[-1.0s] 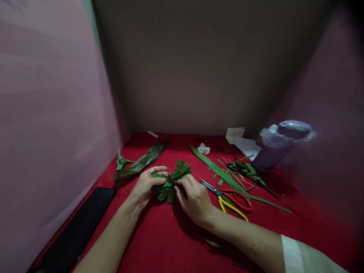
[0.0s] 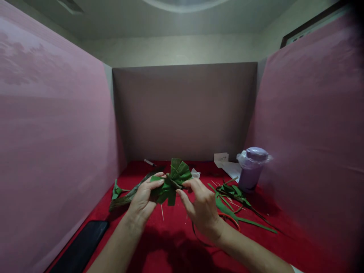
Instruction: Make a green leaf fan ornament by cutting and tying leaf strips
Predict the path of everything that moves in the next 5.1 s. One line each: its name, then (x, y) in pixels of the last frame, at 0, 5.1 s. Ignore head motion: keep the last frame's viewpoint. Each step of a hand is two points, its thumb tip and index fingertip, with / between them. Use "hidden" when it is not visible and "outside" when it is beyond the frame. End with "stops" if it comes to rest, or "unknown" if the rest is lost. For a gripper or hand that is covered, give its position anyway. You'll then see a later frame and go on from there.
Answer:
green leaf fan ornament: (171, 183) (186, 196)

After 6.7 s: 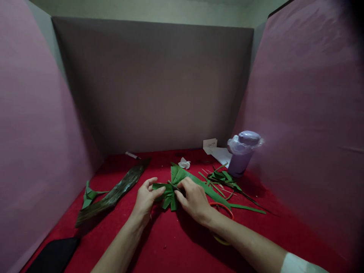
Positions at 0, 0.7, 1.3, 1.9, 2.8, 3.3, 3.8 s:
green leaf fan ornament: (171, 187) (167, 192) (167, 193) stops
left hand: (167, 187)/(159, 179) (163, 192)/(162, 187) (164, 193)/(160, 189) (165, 194)/(161, 191) stops
right hand: (179, 191)/(179, 191) (175, 197)/(174, 198) (174, 200)/(171, 201) stops

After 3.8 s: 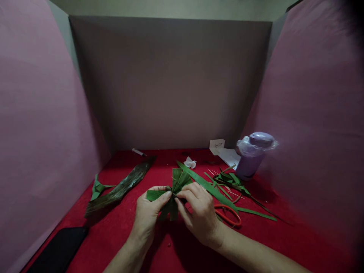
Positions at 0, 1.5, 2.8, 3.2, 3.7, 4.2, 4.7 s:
green leaf fan ornament: (172, 193) (167, 188) (169, 190) (172, 192) (174, 196) (177, 199) (178, 202)
left hand: (171, 192)/(166, 189) (163, 187)/(158, 184) (167, 189)/(162, 187) (170, 192)/(165, 189) (173, 193)/(168, 190) (175, 197)/(171, 194) (178, 202)/(174, 196)
right hand: (180, 199)/(178, 200) (179, 199)/(180, 190) (177, 202)/(179, 194) (179, 198)/(178, 200) (184, 184)/(189, 169) (183, 182)/(188, 190) (180, 187)/(186, 194)

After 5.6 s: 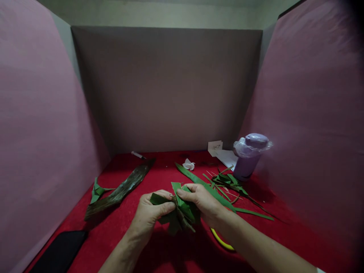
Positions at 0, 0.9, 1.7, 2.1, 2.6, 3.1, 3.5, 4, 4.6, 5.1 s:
green leaf fan ornament: (176, 206) (177, 207) (176, 209) (173, 200) (171, 203) (168, 209) stops
left hand: (176, 205)/(172, 200) (176, 204)/(171, 199) (177, 205)/(171, 200) (170, 196)/(168, 196) (166, 194)/(165, 192) (165, 202)/(160, 193) (162, 204)/(159, 193) (164, 197)/(164, 192) (163, 208)/(165, 212) (166, 210)/(166, 214)
right hand: (177, 191)/(184, 198) (177, 192)/(181, 198) (176, 192)/(183, 199) (181, 184)/(185, 191) (179, 188)/(184, 191) (173, 207)/(177, 204) (177, 215)/(177, 217) stops

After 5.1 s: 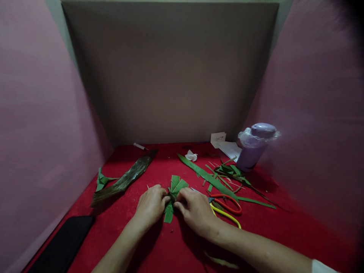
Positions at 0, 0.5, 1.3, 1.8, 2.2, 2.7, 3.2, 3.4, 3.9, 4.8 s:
green leaf fan ornament: (172, 196) (172, 196) (172, 196) (172, 196) (171, 196) (171, 196) (171, 196) (172, 196) (174, 196) (178, 188)
left hand: (169, 198)/(169, 201) (168, 197)/(169, 197) (169, 197)/(170, 200) (166, 196)/(171, 192) (168, 197)/(172, 197) (168, 197)/(173, 198) (161, 186)/(163, 185) (158, 183)/(157, 181) (162, 188)/(160, 184) (171, 186)/(170, 184)
right hand: (178, 204)/(179, 203) (178, 204)/(179, 204) (176, 203)/(173, 201) (176, 206)/(175, 200) (176, 205)/(174, 202) (175, 205)/(174, 203) (183, 191)/(183, 196) (185, 196)/(188, 200) (185, 204)/(184, 203) (193, 197)/(189, 197)

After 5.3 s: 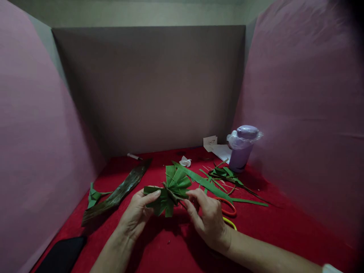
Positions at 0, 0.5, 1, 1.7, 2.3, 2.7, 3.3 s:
green leaf fan ornament: (169, 190) (170, 190) (168, 190) (160, 165) (155, 157) (158, 159) (156, 161)
left hand: (162, 192)/(162, 191) (160, 189)/(161, 189) (162, 190)/(162, 189) (147, 182)/(142, 177) (142, 183)/(144, 184) (142, 182)/(145, 183) (145, 184)/(147, 185)
right hand: (188, 202)/(186, 198) (187, 203)/(186, 206) (178, 197)/(180, 195) (169, 164)/(170, 163) (157, 154)/(157, 154) (160, 151)/(158, 147) (157, 155)/(157, 152)

